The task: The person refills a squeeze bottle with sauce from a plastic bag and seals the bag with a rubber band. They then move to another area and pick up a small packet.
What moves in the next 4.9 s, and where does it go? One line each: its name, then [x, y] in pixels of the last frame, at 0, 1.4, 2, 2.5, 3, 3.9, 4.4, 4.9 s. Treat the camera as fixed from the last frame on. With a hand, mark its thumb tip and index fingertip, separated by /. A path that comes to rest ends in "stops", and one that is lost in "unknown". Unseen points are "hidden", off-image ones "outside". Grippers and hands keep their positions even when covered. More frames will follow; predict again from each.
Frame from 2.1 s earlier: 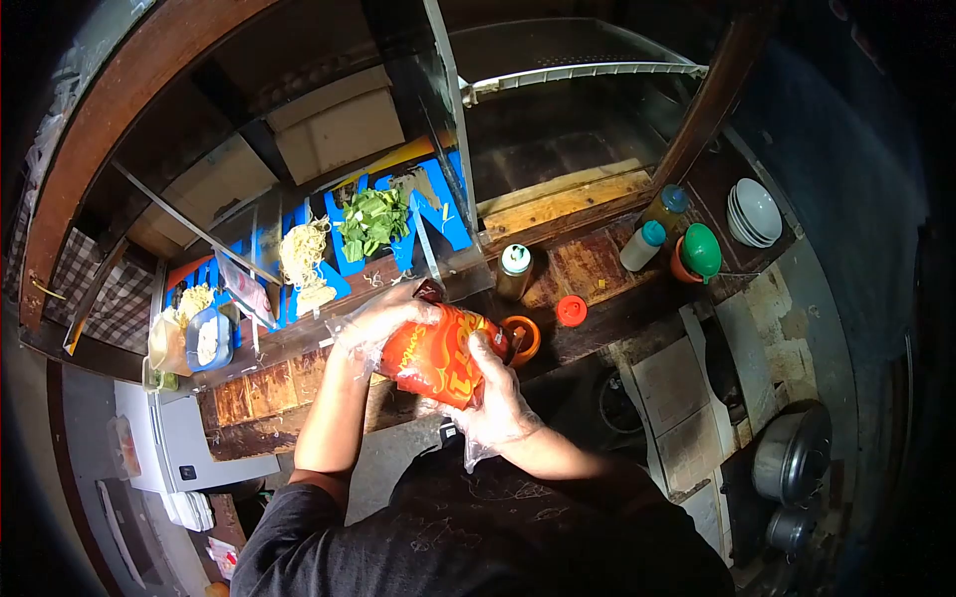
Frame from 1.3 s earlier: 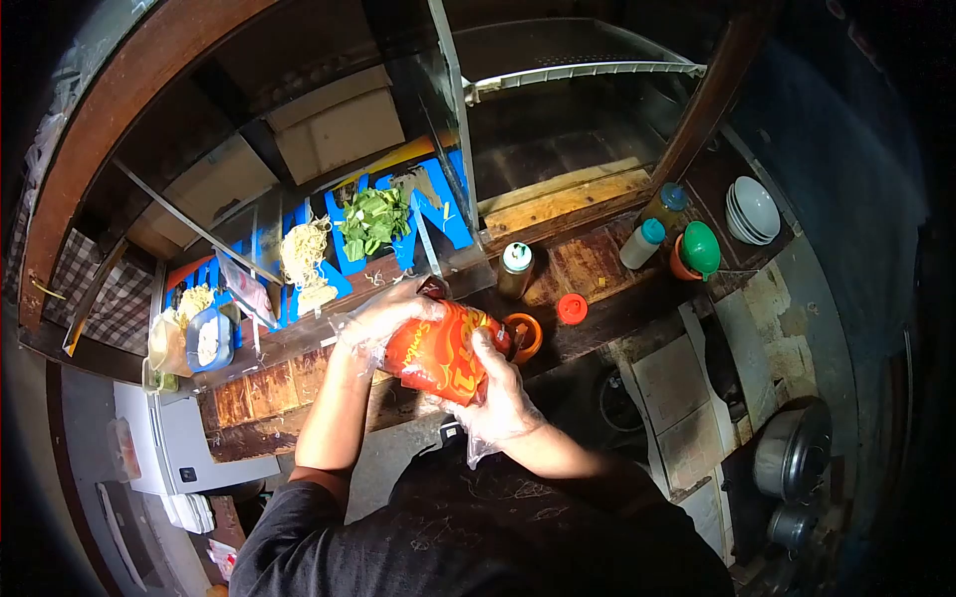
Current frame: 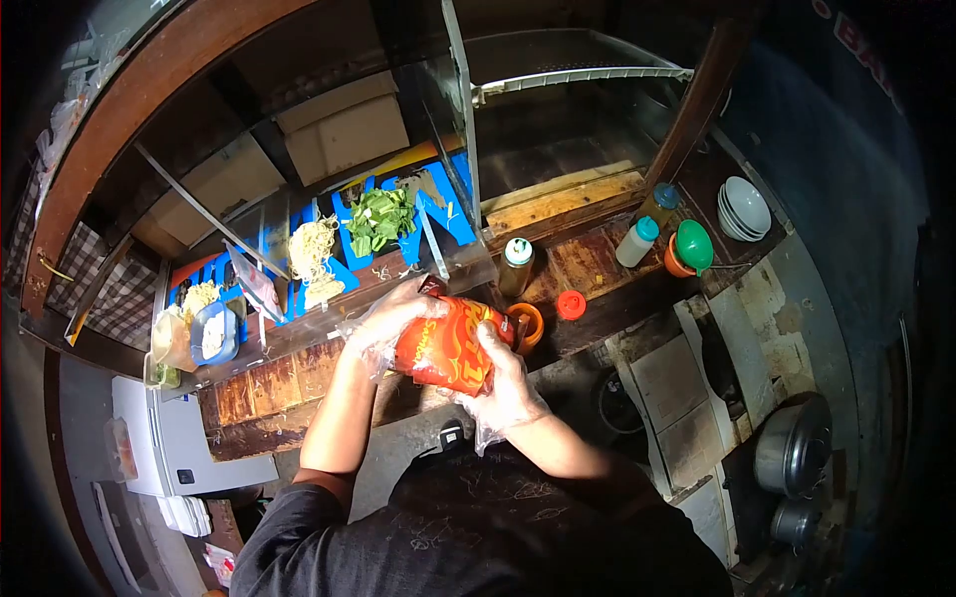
red plastic sauce bag: [450, 345] [448, 352] [448, 351] [447, 350] [448, 351] [443, 360] [449, 364] [443, 373]
left hand: [443, 308]/[447, 287] [440, 317]/[445, 291] [440, 315]/[445, 294] [441, 317]/[445, 292] [440, 317]/[444, 293] [427, 326]/[428, 311] [401, 311]/[421, 315] [382, 332]/[408, 331]
right hand: [487, 323]/[455, 317] [484, 331]/[456, 320] [483, 331]/[459, 321] [484, 329]/[460, 320] [484, 331]/[463, 321] [479, 345]/[464, 331] [484, 355]/[477, 338] [497, 354]/[481, 342]

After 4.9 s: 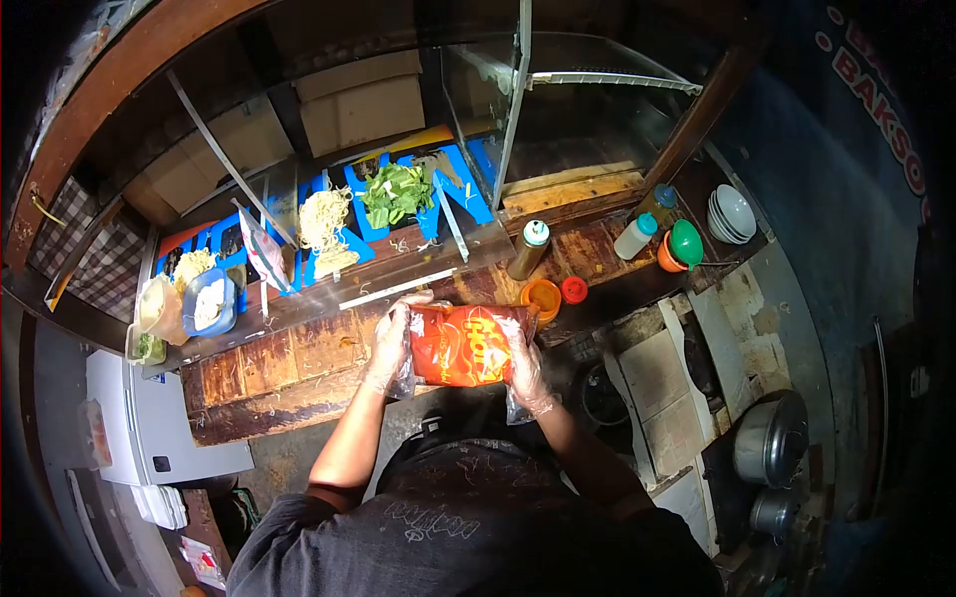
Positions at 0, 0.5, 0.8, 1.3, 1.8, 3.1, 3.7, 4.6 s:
red plastic sauce bag: [466, 345] [456, 349] [455, 347] [432, 345] [412, 322] [399, 308] stops
left hand: [404, 302]/[427, 303] [387, 317]/[414, 309] [384, 319]/[408, 309] [362, 335]/[378, 325] [343, 316]/[358, 325] [360, 329]/[341, 317] [442, 342]/[431, 322] [498, 337]/[492, 304]
right hand: [516, 328]/[497, 318] [514, 340]/[495, 338] [513, 340]/[495, 336] [481, 332]/[475, 329] [456, 299]/[457, 296] [442, 302]/[455, 284] [484, 353]/[487, 337] [545, 348]/[553, 334]

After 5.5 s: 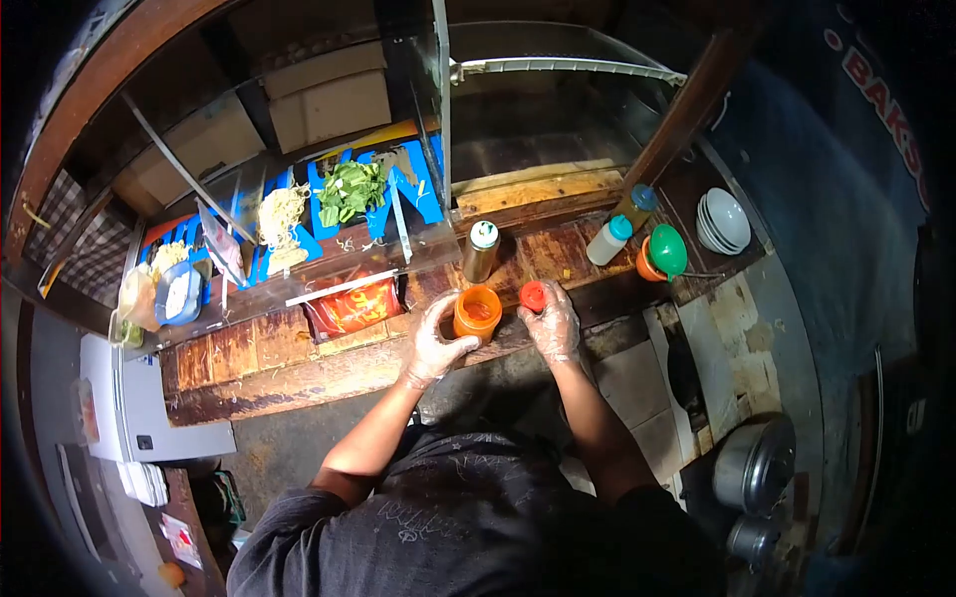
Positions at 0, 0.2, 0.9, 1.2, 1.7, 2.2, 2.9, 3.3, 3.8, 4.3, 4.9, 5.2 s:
red bottle cap: [533, 296] [532, 296] [518, 291] [481, 301] [472, 306] stops
left hand: [480, 341]/[456, 294] [478, 340]/[452, 296] [468, 337]/[454, 294] [462, 334]/[455, 291] [456, 329]/[459, 286] [455, 332]/[460, 289] [455, 332]/[459, 293] [456, 332]/[458, 294] [460, 335]/[460, 291] stops
right hand: [524, 311]/[543, 284] [526, 309]/[543, 282] [509, 313]/[531, 271] [475, 324]/[496, 273] [464, 330]/[486, 279] [463, 323]/[477, 293] [470, 339]/[484, 283] [480, 334]/[475, 283] stops

